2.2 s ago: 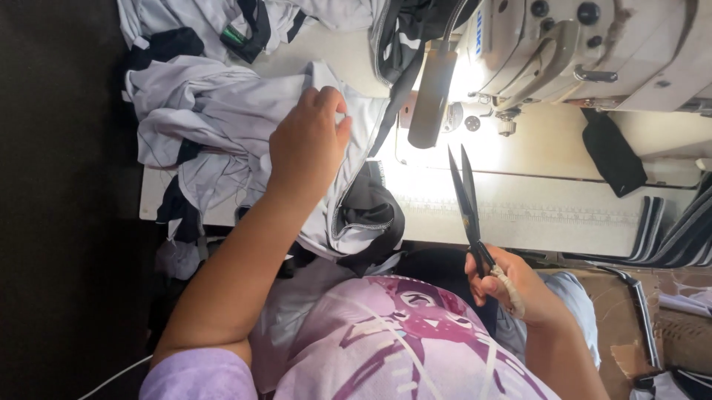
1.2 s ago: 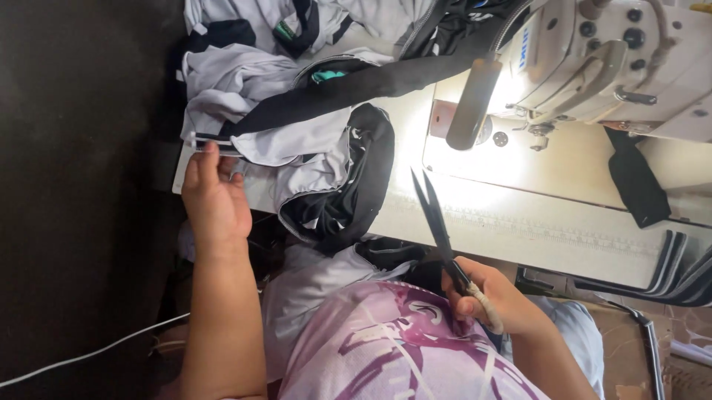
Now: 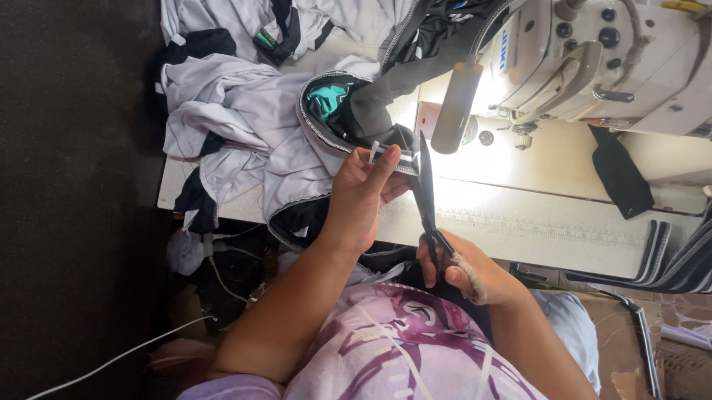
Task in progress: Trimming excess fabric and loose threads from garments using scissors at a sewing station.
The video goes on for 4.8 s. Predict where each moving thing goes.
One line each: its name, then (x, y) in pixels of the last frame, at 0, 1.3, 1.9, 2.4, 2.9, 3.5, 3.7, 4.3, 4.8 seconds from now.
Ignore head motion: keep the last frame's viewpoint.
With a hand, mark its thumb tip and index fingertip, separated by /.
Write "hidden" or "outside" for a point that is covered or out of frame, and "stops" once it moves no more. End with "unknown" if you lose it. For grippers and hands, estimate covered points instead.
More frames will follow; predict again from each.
black tailor scissors: (429, 224) (431, 228) (427, 228) (490, 258) (515, 282) (477, 256) (468, 244) (452, 228) (450, 235)
white and black jersey with teal print: (276, 139) (277, 141) (277, 143) (276, 140) (278, 137) (271, 149) (264, 147) stops
left hand: (395, 148)/(382, 157) (394, 152)/(390, 157) (400, 169)/(400, 171) (401, 198)/(394, 183) (396, 108)/(381, 112) (381, 200)/(393, 169) (384, 222)/(401, 177) (383, 220)/(403, 179) (377, 209)/(394, 160)
right hand: (443, 275)/(419, 264) (427, 279)/(424, 269) (426, 270)/(418, 272) (492, 303)/(487, 301) (546, 338)/(514, 325) (510, 299)/(489, 291) (489, 282)/(488, 276) (488, 264)/(483, 258) (467, 280)/(476, 273)

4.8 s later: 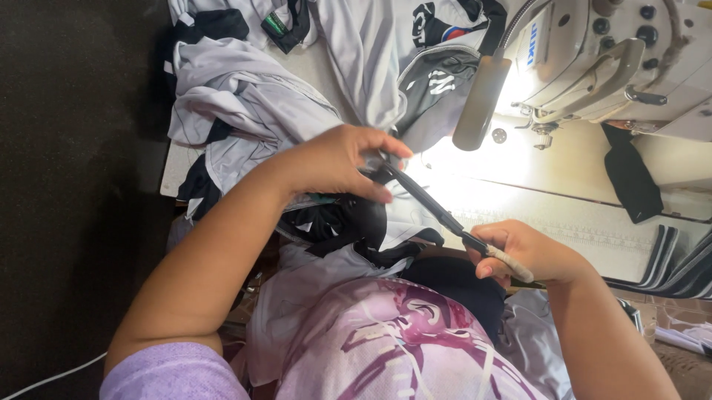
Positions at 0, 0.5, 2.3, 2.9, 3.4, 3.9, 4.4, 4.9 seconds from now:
black tailor scissors: (458, 231) (506, 257) (549, 291) (531, 279) (525, 271) (497, 258) (526, 259) (585, 171)
white and black jersey with teal print: (273, 131) (276, 136) hidden hidden (351, 128) (345, 138) (360, 113) (339, 108)
left hand: (389, 202)/(407, 153) (382, 188)/(395, 114) unknown
right hand: (475, 277)/(483, 270) (542, 309)/(513, 298) (573, 352)/(527, 323) (557, 338)/(515, 314) (551, 331)/(514, 311) (525, 316)/(497, 304) (525, 311)/(515, 293) (576, 218)/(608, 196)

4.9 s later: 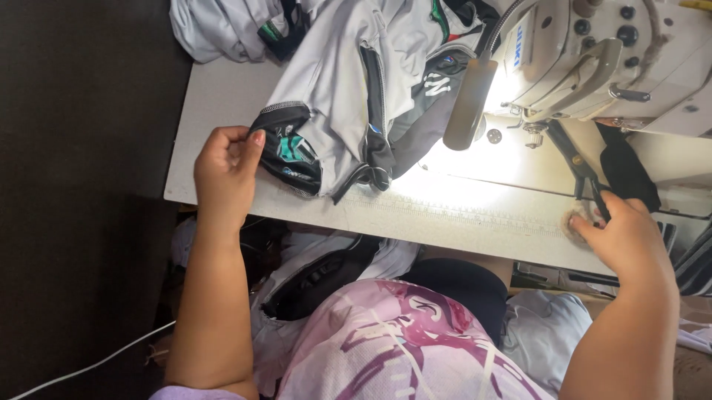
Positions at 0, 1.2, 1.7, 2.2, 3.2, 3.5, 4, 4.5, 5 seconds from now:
black tailor scissors: (580, 169) (588, 169) (588, 169) (583, 167) (570, 212) (501, 250) (397, 243) (393, 230) (398, 222)
white and black jersey with red-blue logo: (428, 106) (398, 65) (352, 77) (304, 91) (330, 70) (324, 80) (308, 89) (312, 94) (311, 95)
left hand: (262, 136)/(255, 138) (383, 178)/(378, 153) (230, 134)/(225, 123) (310, 165)/(306, 162) (291, 52)/(286, 38) (282, 105)/(300, 102) (319, 170)/(325, 148) (340, 188)/(340, 136) (355, 197)/(354, 126)

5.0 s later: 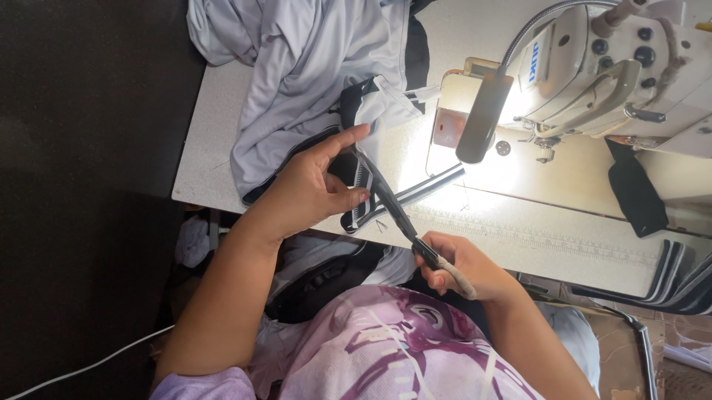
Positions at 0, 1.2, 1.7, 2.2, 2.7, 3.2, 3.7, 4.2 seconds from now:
black tailor scissors: (407, 229) (433, 247) (460, 260) (455, 244) (452, 243) (462, 226) (466, 224) (482, 239)
white and black jersey with red-blue logo: (325, 100) (324, 99) (327, 75) (316, 88) (336, 112) (337, 115) stops
left hand: (364, 202)/(365, 131) (301, 209)/(291, 134) (373, 85)/(340, 93) (377, 104)/(379, 105) (420, 146)/(419, 149) (430, 164)/(426, 162) (434, 166)/(425, 155) (448, 227)/(435, 220)
right hand: (427, 286)/(418, 266) (441, 302)/(442, 288) (465, 306)/(460, 296) (463, 292)/(444, 286) (469, 287)/(438, 284) (481, 270)/(440, 263) (479, 267)/(442, 266) (476, 274)/(466, 279)

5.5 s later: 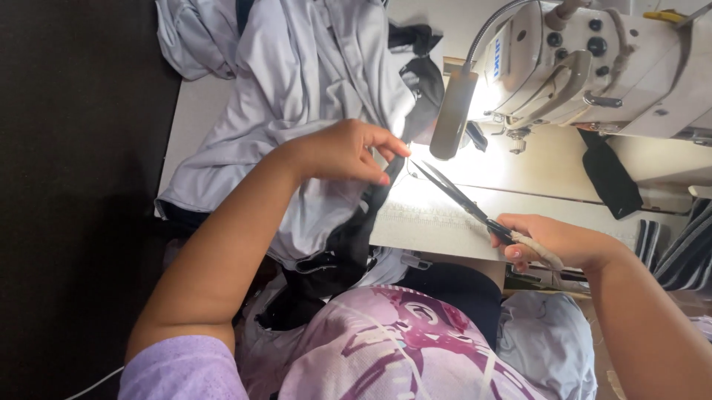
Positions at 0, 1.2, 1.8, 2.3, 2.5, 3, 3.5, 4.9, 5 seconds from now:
black tailor scissors: (481, 216) (468, 232) (520, 265) (516, 289) (496, 268) (463, 271) (461, 270) (427, 238) (428, 238)
white and black jersey with red-blue logo: (306, 156) (262, 170) (343, 309) (325, 283) stops
white and black jersey with green tag: (198, 39) (198, 39) (198, 39) (329, 74) (303, 102) (308, 119) (311, 126) (342, 111) (343, 110)
left hand: (387, 181)/(406, 154) (297, 249)/(296, 241) (384, 303)/(386, 256) (323, 168)/(327, 171) (302, 202)/(299, 186) (363, 175)/(342, 174) (349, 185)/(361, 178) (384, 215)/(400, 138) (385, 215)/(400, 138)
right hand: (501, 253)/(495, 252) (475, 271)/(476, 272) (542, 325)/(520, 309) (543, 347)/(518, 327) (520, 326)/(499, 312) (493, 327)/(475, 317) (490, 323)/(474, 316) (459, 289)/(440, 281) (455, 288)/(442, 282)

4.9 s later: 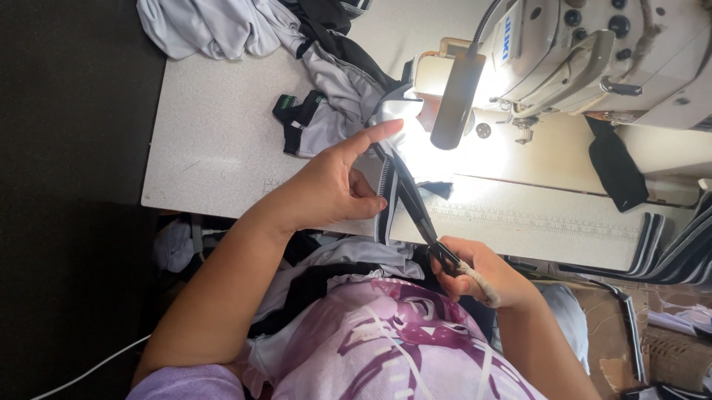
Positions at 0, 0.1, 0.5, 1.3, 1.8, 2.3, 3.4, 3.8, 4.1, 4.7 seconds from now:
black tailor scissors: (427, 231) (428, 231) (426, 232) (459, 255) (448, 268) (421, 245) (428, 216) (462, 222) (453, 229) (469, 243)
white and black jersey with green tag: (339, 94) (340, 94) (340, 95) (336, 112) (344, 110) (341, 109) (344, 111) (344, 116) (346, 116) (311, 131)
left hand: (383, 208)/(401, 125) (384, 208)/(401, 125) (386, 207)/(403, 123) (286, 269)/(290, 205) (335, 107)/(330, 116) (363, 135)/(361, 143) (388, 155)/(389, 157) (409, 231)/(399, 226) (336, 62)/(316, 67) (323, 227)/(333, 143)
right hand: (460, 285)/(440, 275) (456, 284)/(441, 275) (442, 284)/(444, 280) (478, 306)/(473, 301) (469, 321)/(465, 309) (457, 296)/(427, 292) (442, 255)/(427, 260) (453, 260)/(460, 260) (448, 270)/(475, 272) (505, 287)/(486, 275)

